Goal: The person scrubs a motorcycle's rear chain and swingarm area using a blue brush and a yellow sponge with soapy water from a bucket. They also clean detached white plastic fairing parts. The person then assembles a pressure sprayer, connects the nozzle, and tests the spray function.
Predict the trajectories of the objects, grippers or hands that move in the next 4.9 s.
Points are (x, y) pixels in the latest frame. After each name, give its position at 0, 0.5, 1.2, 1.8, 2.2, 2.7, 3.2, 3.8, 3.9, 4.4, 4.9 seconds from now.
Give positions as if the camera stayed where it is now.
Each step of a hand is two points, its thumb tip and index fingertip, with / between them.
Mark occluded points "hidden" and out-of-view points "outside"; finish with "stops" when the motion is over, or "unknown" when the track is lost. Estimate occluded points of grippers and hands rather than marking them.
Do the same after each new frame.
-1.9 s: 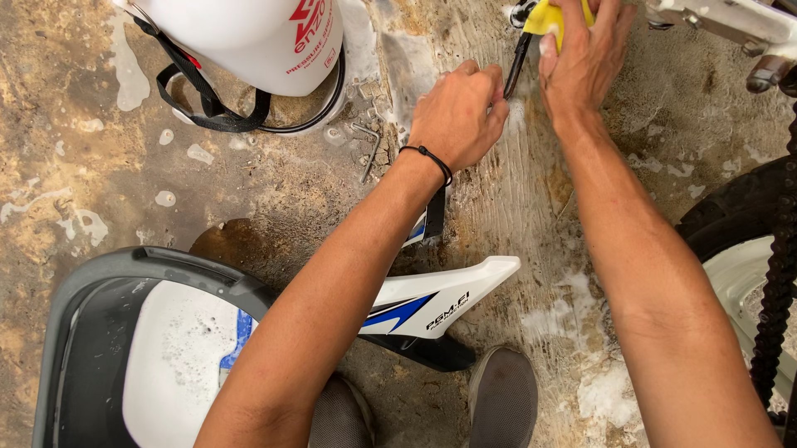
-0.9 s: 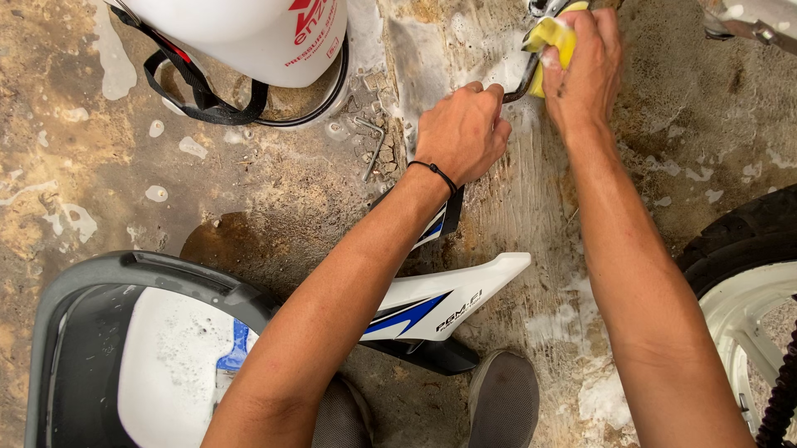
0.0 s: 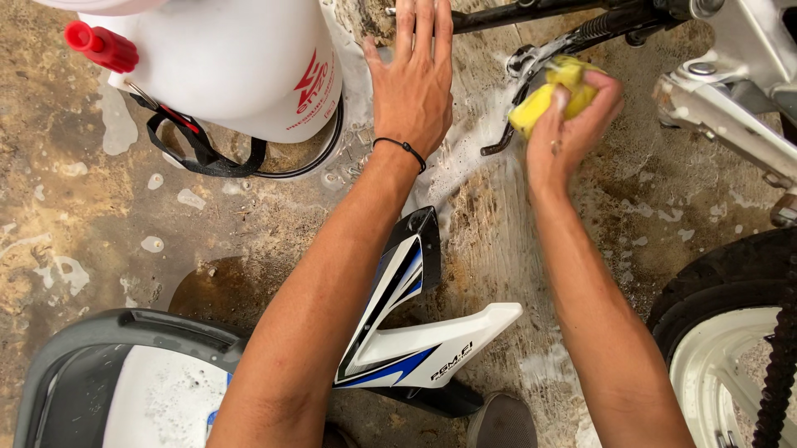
yellow sponge: (550, 97) (600, 78) (529, 121) (514, 145) (535, 101) (589, 85) (614, 71) (619, 48) (621, 53) (532, 154) outside
left hand: (428, 74)/outside (418, 82)/(447, 6) (435, 96)/(449, 14) (429, 93)/(453, 12) (441, 107)/(460, 19) (501, 140)/(515, 98) (527, 167)/(534, 158) (521, 192)/(524, 183) (515, 192)/(518, 181) (481, 187)/(483, 173) outside
right hand: (565, 88)/(580, 71) (609, 73)/(639, 56) (535, 110)/(545, 103) (515, 139)/(521, 121) (532, 99)/(540, 91) (604, 72)/(632, 55) (630, 63)/(637, 53) (645, 44)/(684, 20) (653, 40)/(673, 13) (536, 153)/(532, 135) outside

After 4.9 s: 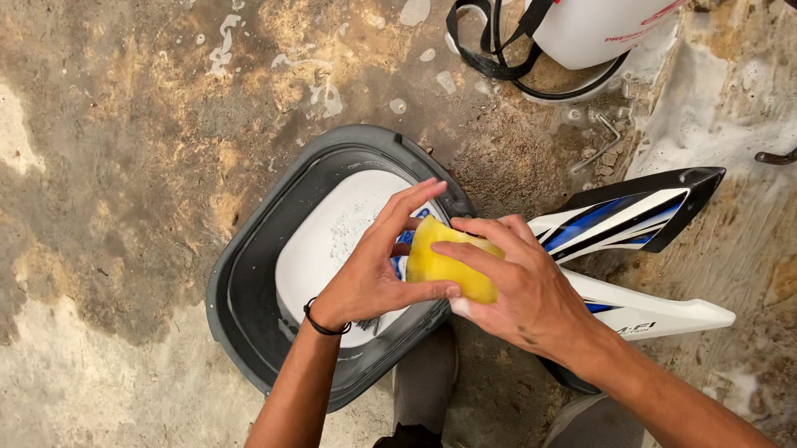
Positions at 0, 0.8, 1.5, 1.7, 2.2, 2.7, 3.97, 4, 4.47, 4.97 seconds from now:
yellow sponge: (451, 261) (382, 210) (383, 235) (368, 223) (393, 196) outside outside outside outside outside
left hand: (457, 294)/(445, 189) (379, 238)/(372, 190) (380, 244)/(386, 220) (374, 233)/(375, 204) (376, 226)/(335, 162) (662, 221)/(676, 195) (796, 152)/outside (795, 150)/outside (792, 154)/(796, 147) (781, 162)/outside
right hand: (454, 298)/(438, 247) (417, 251)/(384, 216) (429, 240)/(416, 225) (406, 230)/(396, 204) (388, 237)/(378, 164) outside outside outside outside outside

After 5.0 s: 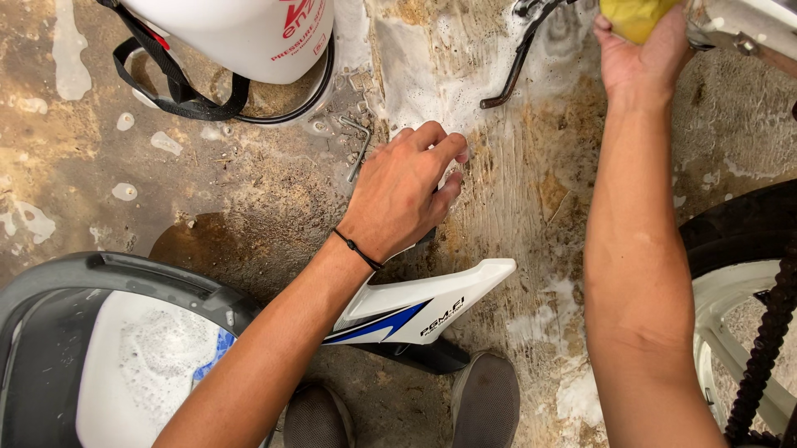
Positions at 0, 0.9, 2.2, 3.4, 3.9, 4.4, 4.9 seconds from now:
yellow sponge: (636, 17) (612, 42) (579, 53) hidden (441, 148) outside outside
left hand: (455, 177)/(458, 155) (452, 184)/(460, 160) (468, 182)/(478, 159) (470, 185)/(478, 164) (388, 214)/(374, 166) (182, 422)/(127, 356) outside/(79, 438)
right hand: outside (636, 25)/(658, 15) (605, 14)/(632, 0) unknown

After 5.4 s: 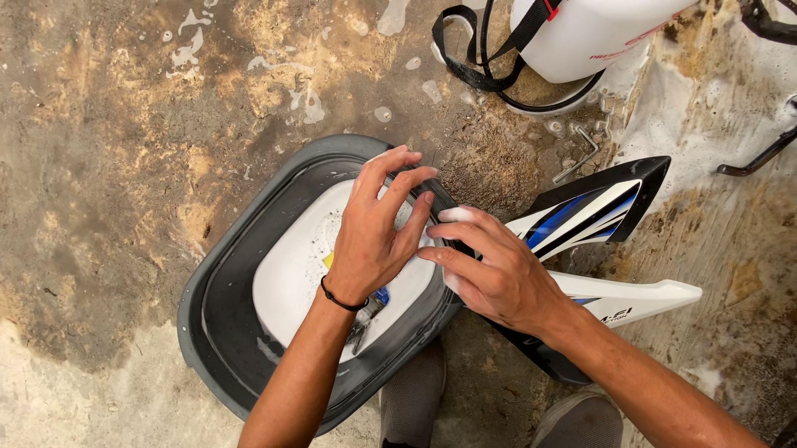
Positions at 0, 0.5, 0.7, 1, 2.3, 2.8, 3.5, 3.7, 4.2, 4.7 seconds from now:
white pressure sprayer tank with red pump handle: (592, 35) (592, 35) outside outside outside outside outside outside outside outside
left hand: (429, 198)/(431, 170) outside outside outside outside outside outside outside outside outside

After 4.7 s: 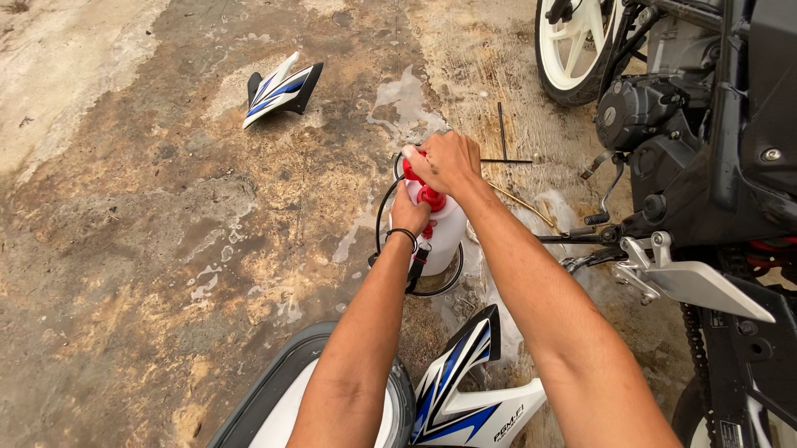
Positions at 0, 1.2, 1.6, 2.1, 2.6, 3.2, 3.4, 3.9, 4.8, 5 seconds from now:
brass spray wand with red grip and black hose: (511, 197) (511, 197) (511, 197) (488, 166) (526, 189) (560, 216) (564, 219) (531, 240) (492, 161) (503, 125)
left hand: (424, 205)/(411, 179) (362, 196)/(376, 200) (370, 223)/(381, 226) (368, 181)/(374, 156) (451, 266)/(458, 244) (383, 225)/(404, 213) (404, 261)/(394, 276) (454, 251)/(459, 268) (522, 202)/(484, 171) (537, 155)/(488, 118)
right hand: (406, 151)/(431, 169) (419, 147)/(435, 169) (419, 144)/(432, 167) (390, 208)/(423, 223) (433, 191)/(440, 225) (486, 251)/(489, 253) (493, 256)/(491, 247) (461, 381)/(420, 368) (482, 207)/(474, 212) (481, 184)/(486, 175)

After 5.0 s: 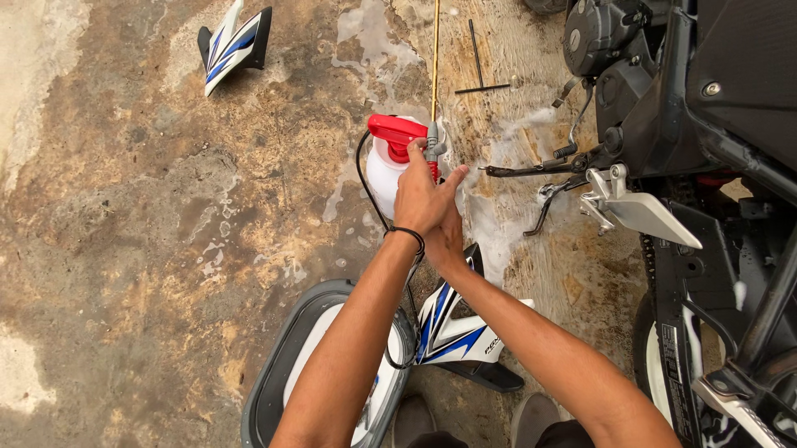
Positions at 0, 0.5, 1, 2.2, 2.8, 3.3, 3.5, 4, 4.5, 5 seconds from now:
brass spray wand with red grip and black hose: (433, 134) (497, 283) outside outside outside outside outside outside outside outside
left hand: (461, 166)/(418, 134) (489, 341)/(477, 287) outside outside outside outside outside outside outside outside
right hand: (420, 199)/(424, 184) (445, 324)/(435, 332) outside outside outside outside outside outside outside outside

